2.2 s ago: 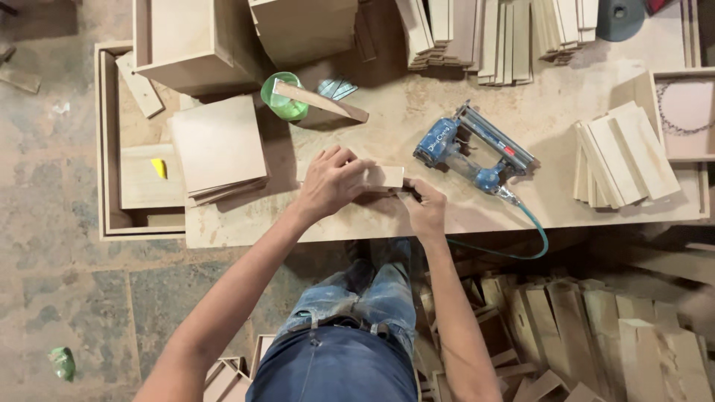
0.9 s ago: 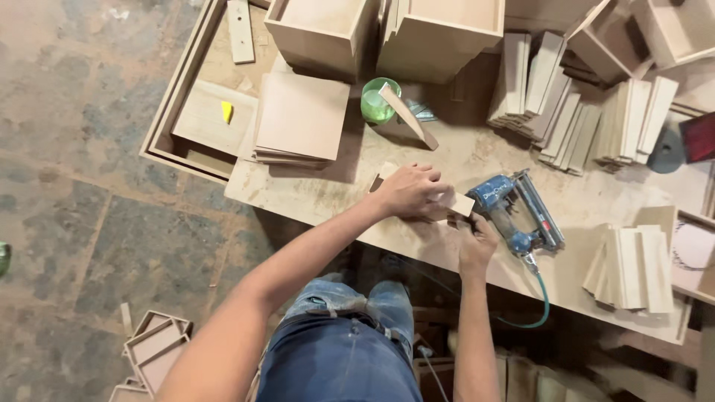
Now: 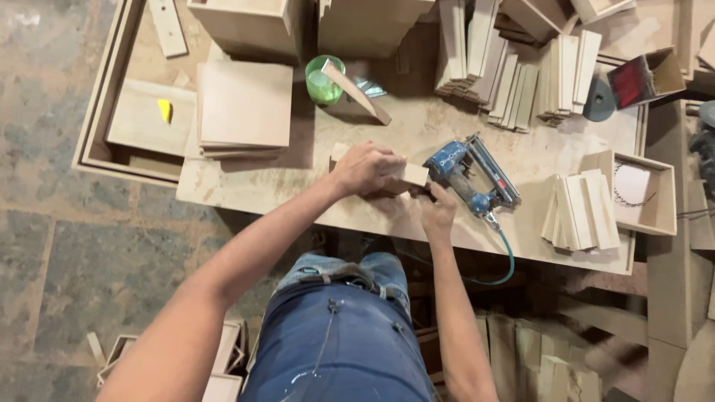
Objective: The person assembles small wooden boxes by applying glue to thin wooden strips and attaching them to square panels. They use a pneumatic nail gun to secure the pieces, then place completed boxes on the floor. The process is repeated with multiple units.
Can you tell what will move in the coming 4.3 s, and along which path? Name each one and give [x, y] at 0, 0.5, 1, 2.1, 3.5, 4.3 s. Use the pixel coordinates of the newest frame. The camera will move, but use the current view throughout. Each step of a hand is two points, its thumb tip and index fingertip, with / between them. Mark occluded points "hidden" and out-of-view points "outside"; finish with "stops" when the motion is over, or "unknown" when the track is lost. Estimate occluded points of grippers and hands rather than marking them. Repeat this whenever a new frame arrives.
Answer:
partly assembled wooden box: [382, 171] [394, 175] [403, 182] [399, 163] stops
grooved wooden strip: hidden hidden hidden hidden [491, 130] [263, 118]
left hand: [391, 182]/[402, 166] [396, 186]/[407, 162] [355, 188]/[349, 173] [358, 217]/[366, 226] [471, 130]/[497, 103] [307, 110]/[274, 98]
right hand: [419, 195]/[416, 184] [413, 194]/[415, 185] [419, 205]/[419, 190] [443, 199]/[442, 192] [527, 172]/[504, 185] [561, 116]/[578, 123]

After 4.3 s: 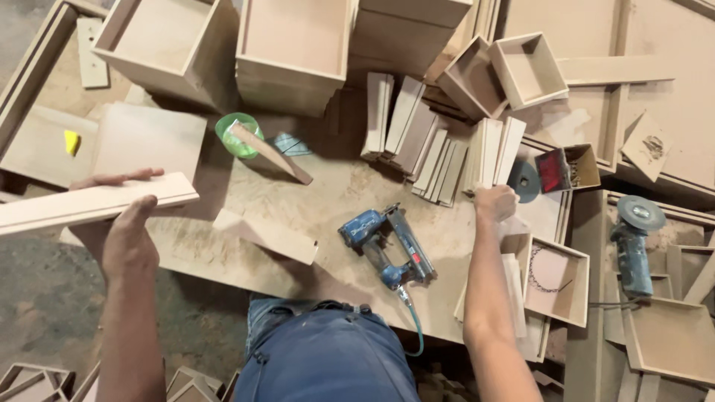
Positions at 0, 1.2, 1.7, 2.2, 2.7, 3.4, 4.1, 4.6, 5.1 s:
partly assembled wooden box: [266, 238] [266, 238] [266, 238] [266, 238] [266, 238] [288, 217] [278, 217] [276, 219] [270, 211]
grooved wooden strip: [95, 204] [222, 240] [241, 236] [255, 233] [252, 234] [259, 231] [266, 232] [271, 234] [261, 236]
grooved wooden strip: [489, 153] [393, 285] [398, 298] [402, 296] [394, 282] [384, 268] [388, 271] [390, 274] [375, 265]
left hand: [158, 193]/[115, 182] [251, 253]/[238, 230] [254, 248]/[259, 222] [256, 248]/[267, 222] [257, 248]/[264, 220] [253, 243]/[267, 216] [257, 240]/[271, 218] stops
right hand: [480, 184]/[496, 192] [388, 289]/[412, 270] [378, 300]/[395, 280] [373, 294]/[390, 272] [366, 275]/[367, 260] [353, 277]/[356, 251] [352, 275]/[357, 251] [350, 278]/[355, 254] [344, 273]/[341, 243]

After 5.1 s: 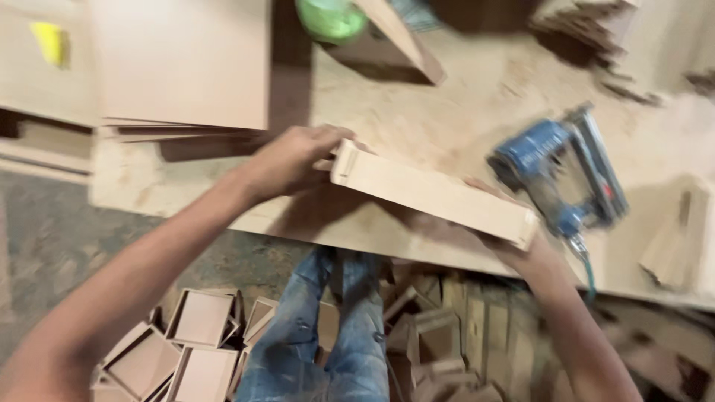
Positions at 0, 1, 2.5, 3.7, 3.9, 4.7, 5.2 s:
partly assembled wooden box: [436, 198] [427, 182] [441, 190] [446, 189] [448, 186] [458, 198] [426, 168]
grooved wooden strip: [343, 163] [327, 151] [342, 155] [350, 157] [350, 156] [347, 180] [334, 136]
grooved wooden strip: [526, 229] [524, 207] [517, 198] [510, 192] [512, 192] [521, 209] [529, 204]
left hand: [337, 171]/[360, 138] [325, 162]/[349, 130] [343, 159]/[357, 125] [328, 123]/[360, 106] [343, 104]/[386, 110] [360, 111]/[400, 130] [340, 86]/[385, 97]
right hand: [466, 229]/[468, 183] [458, 206]/[465, 172] [467, 200]/[468, 167] [514, 159]/[505, 139] [519, 136]/[473, 128] [518, 145]/[449, 142] [501, 130]/[455, 118]

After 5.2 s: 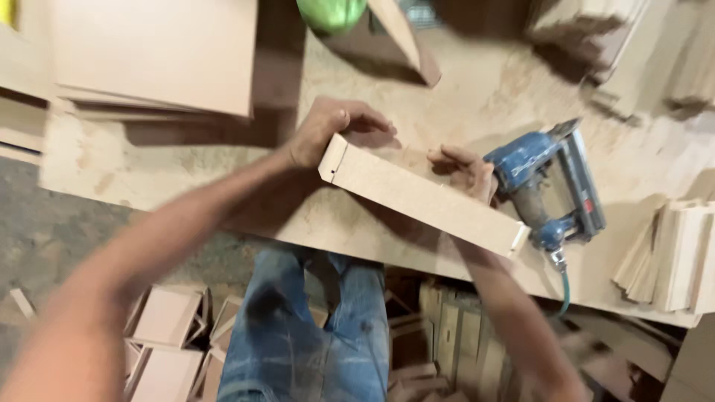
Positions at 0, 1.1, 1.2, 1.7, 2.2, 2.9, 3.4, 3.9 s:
partly assembled wooden box: [425, 199] [387, 208] [384, 201] [375, 200] [370, 211] [353, 224] [353, 228] [350, 234]
grooved wooden strip: [332, 159] [319, 166] [314, 152] hidden hidden hidden hidden hidden
grooved wooden strip: [516, 238] [459, 245] [443, 252] hidden hidden hidden hidden hidden
left hand: [344, 111]/[384, 124] [305, 185]/[306, 170] [307, 181]/[307, 172] [347, 195]/[345, 191] [345, 272]/[341, 255] [355, 307]/[355, 300] [357, 306]/[356, 301] [357, 311]/[359, 309]
right hand: [493, 165]/[448, 148] [428, 257]/[435, 235] [425, 270]/[434, 240] [388, 269]/[392, 239] [394, 241]/[392, 215] [398, 300]/[399, 283] [399, 304]/[400, 296] [509, 226]/[554, 183]

